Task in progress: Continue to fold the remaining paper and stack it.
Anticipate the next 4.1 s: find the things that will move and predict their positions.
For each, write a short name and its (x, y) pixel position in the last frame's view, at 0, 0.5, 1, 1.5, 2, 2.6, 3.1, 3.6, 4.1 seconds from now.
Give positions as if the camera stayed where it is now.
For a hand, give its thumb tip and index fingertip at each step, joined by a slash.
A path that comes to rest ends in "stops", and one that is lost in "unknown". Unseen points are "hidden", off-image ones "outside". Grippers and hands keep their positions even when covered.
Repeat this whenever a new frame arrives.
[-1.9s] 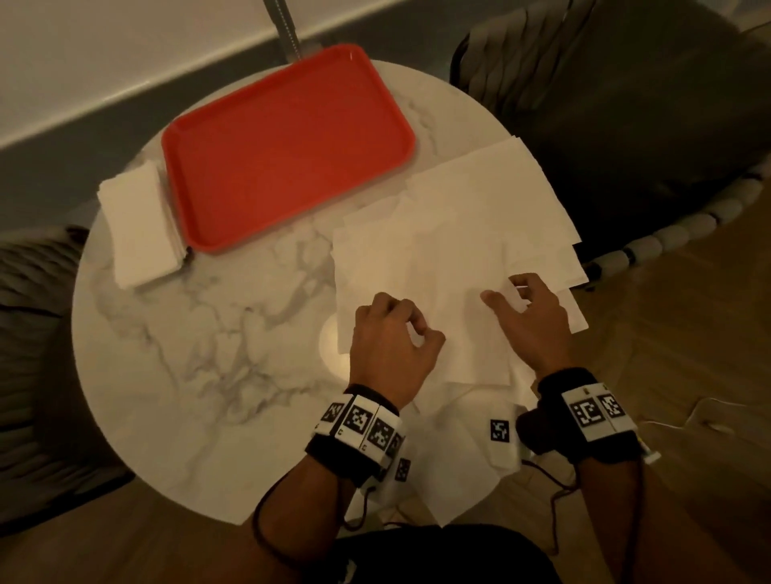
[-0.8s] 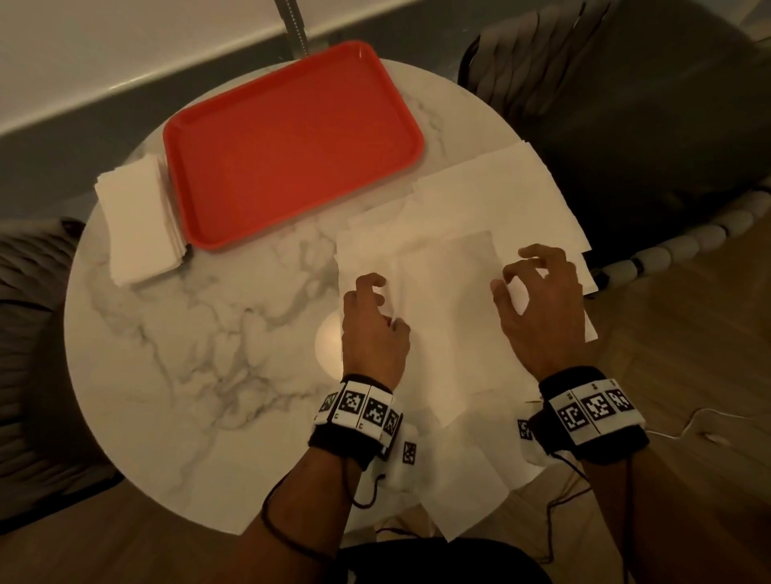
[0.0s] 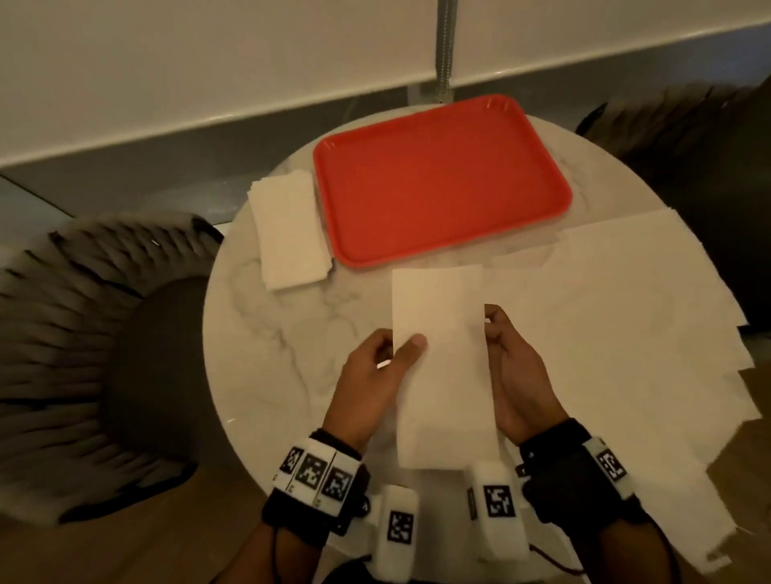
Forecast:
white paper napkin: (442, 367) (285, 232) (287, 231) (287, 231) (287, 231) (287, 231) (287, 231) hidden hidden
white paper napkin: hidden hidden (586, 374) (586, 374) (599, 379) (637, 351) (464, 327) (281, 215) (287, 231)
left hand: (418, 336)/(416, 345) (257, 217)/(259, 227) (247, 215)/(233, 231) (516, 352)/(510, 339) (539, 349)/(527, 342) (598, 277)/(602, 297) (437, 305)/(440, 310) (261, 199)/(256, 227) (242, 206)/(239, 227)
right hand: (481, 322)/(465, 322) (548, 324)/(549, 332) (597, 369)/(599, 359) (632, 334)/(654, 318) (641, 337)/(647, 335) (618, 359)/(638, 318) (513, 319)/(516, 301) (550, 305)/(559, 296) (597, 341)/(611, 332)

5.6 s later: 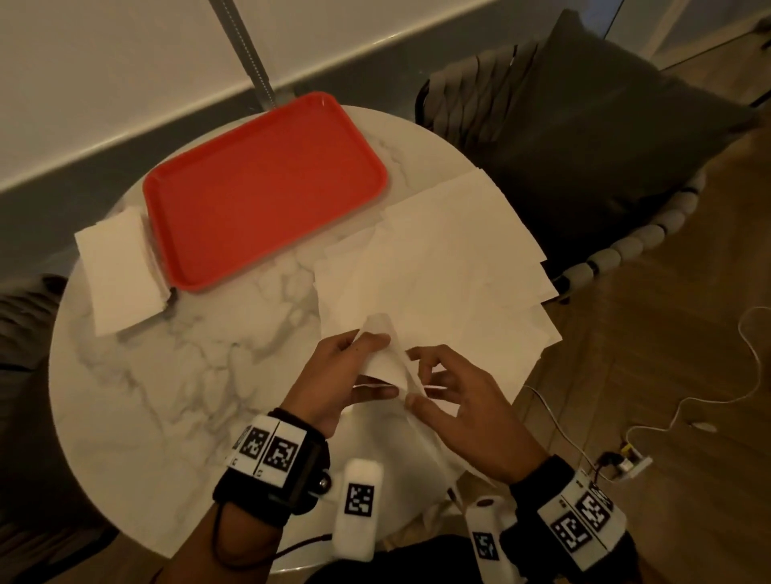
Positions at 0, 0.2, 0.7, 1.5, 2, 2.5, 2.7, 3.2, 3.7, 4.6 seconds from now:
white paper napkin: (404, 385) (386, 350) (225, 320) (123, 272) (120, 272) (120, 272) (120, 272) (120, 272) (120, 272) hidden
white paper napkin: hidden hidden hidden (399, 321) (399, 321) (414, 322) (443, 319) (449, 306) (200, 259) (117, 264)
left hand: (386, 337)/(395, 347) (343, 304)/(364, 331) (166, 302)/(173, 320) (61, 235)/(67, 257) (349, 290)/(338, 285) (370, 282)/(364, 283) (438, 301)/(431, 300) (417, 285)/(400, 279) (150, 258)/(154, 258) (122, 268)/(125, 267)
right hand: (405, 395)/(413, 375) (371, 379)/(389, 338) (232, 327)/(248, 306) (354, 286)/(365, 275) (437, 302)/(466, 279) (462, 297)/(477, 277) (469, 285)/(470, 278) (457, 274)/(447, 264) (298, 256)/(287, 256) (353, 320)/(364, 305)

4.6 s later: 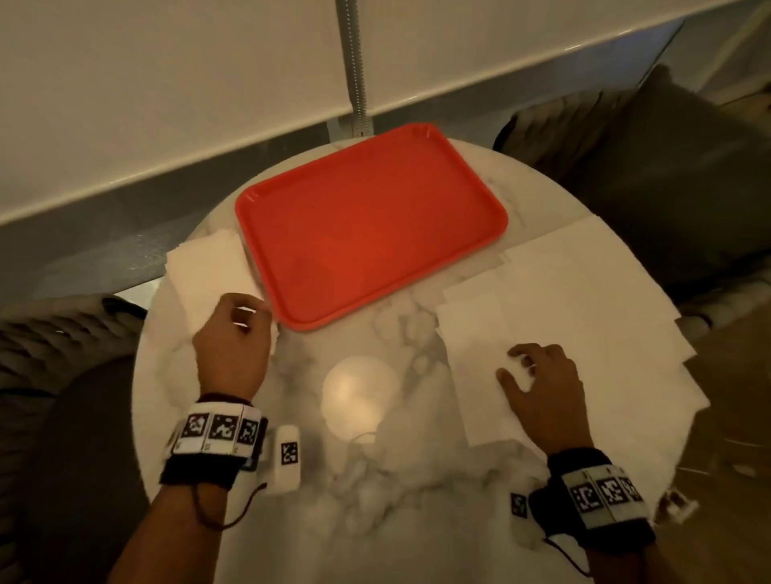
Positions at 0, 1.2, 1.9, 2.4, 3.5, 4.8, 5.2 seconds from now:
white paper napkin: (530, 361) (580, 357) (485, 372) (219, 291) (236, 305) stops
white paper napkin: hidden hidden hidden hidden (578, 418) (560, 466) (587, 459)
left hand: (260, 308)/(259, 307) (595, 361)/(590, 333) (441, 339)/(454, 343) (177, 290)/(176, 287) (534, 382)/(510, 366) (512, 403)/(475, 400) (573, 367)/(545, 383)
right hand: (498, 373)/(509, 357) (592, 330)/(582, 357) (497, 337)/(495, 321) (404, 356)/(401, 332) (618, 390)/(629, 351) (584, 436)/(586, 411) (597, 402)/(575, 428)

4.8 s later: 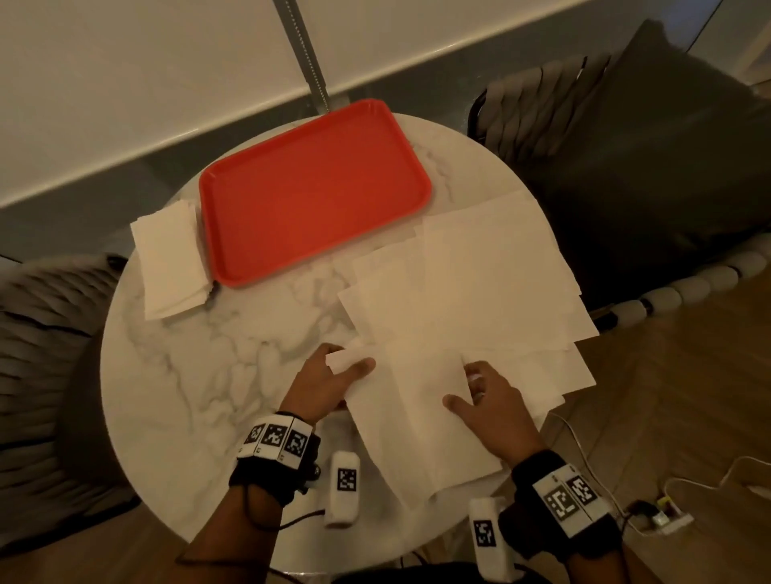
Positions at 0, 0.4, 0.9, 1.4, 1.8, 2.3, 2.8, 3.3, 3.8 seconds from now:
white paper napkin: (416, 421) (433, 415) (324, 378) (140, 255) (174, 259) stops
white paper napkin: (500, 275) (500, 275) (500, 275) (500, 275) (500, 275) (500, 275) (500, 275) (495, 256) (518, 258)
left hand: (373, 358)/(352, 355) (415, 326)/(405, 342) (283, 361)/(319, 379) (114, 244)/(118, 248) (153, 242)/(145, 254) (343, 271)/(344, 271) (437, 265)/(413, 257) (478, 237)/(461, 221) (545, 251)/(505, 234)
right hand: (444, 397)/(454, 375) (452, 365)/(444, 391) (308, 373)/(307, 350) (213, 319)/(217, 312) (279, 313)/(279, 310) (533, 271)/(547, 263) (532, 263)/(551, 250) (538, 244)/(546, 237) (555, 246)/(553, 245)

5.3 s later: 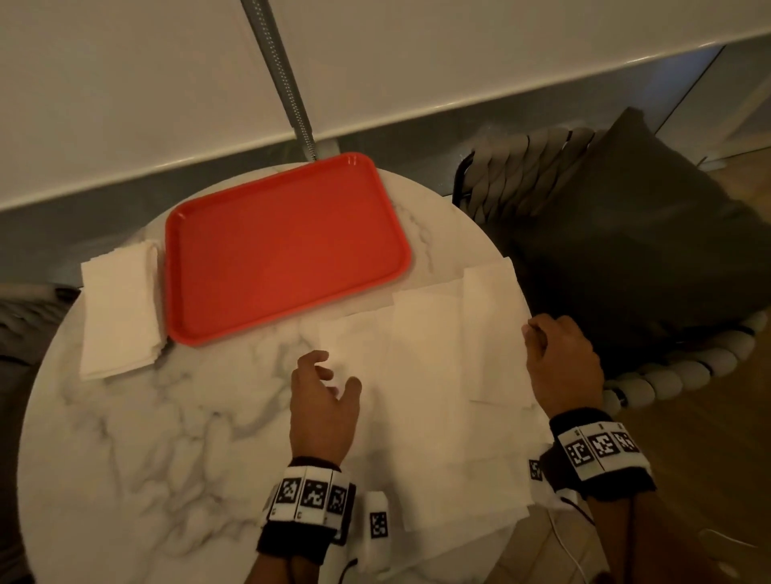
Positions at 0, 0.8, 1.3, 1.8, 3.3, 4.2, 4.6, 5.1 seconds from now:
white paper napkin: (498, 334) (421, 369) (176, 354) (145, 309) (113, 316) (113, 316) (113, 316) hidden
white paper napkin: hidden hidden hidden hidden (447, 369) (465, 384) (323, 385) (116, 305)
left hand: (353, 376)/(329, 352) (382, 335)/(400, 328) (115, 335)/(124, 338) (93, 294)/(88, 305) (406, 386)/(375, 363) (462, 399)/(444, 385) (282, 367)/(288, 371) (70, 295)/(74, 301)
right hand: (530, 328)/(534, 326) (456, 345)/(435, 348) (235, 419)/(238, 416) (259, 425)/(242, 432) (481, 378)/(485, 374) (471, 377)/(463, 363) (347, 367)/(332, 363) (389, 353)/(407, 362)

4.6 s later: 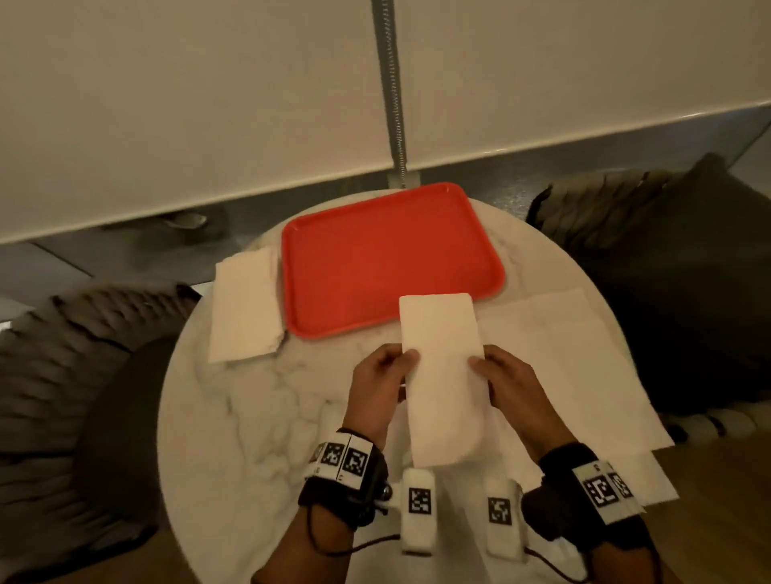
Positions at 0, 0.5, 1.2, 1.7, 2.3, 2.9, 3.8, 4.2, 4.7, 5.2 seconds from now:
white paper napkin: (442, 377) (245, 299) (240, 304) (240, 304) (240, 304) (240, 304) (240, 304) (240, 304) (240, 304) hidden
white paper napkin: hidden (537, 351) (537, 351) (559, 368) (590, 342) (588, 363) (330, 420) (265, 408) (259, 371) (237, 305)
left hand: (413, 355)/(417, 359) (214, 286)/(212, 292) (331, 356)/(324, 347) (484, 394)/(459, 379) (480, 390)/(458, 375) (533, 346)/(531, 340) (288, 406)/(288, 395) (235, 388)/(254, 394) (216, 350)/(219, 356) (210, 294)/(198, 302)
right hand: (473, 360)/(457, 355) (504, 353)/(511, 365) (578, 364)/(606, 356) (607, 370)/(618, 360) (623, 328)/(622, 317) (675, 346)/(670, 333) (350, 411)/(347, 403) (264, 378)/(247, 379) (245, 379)/(248, 353) (426, 379)/(427, 364)

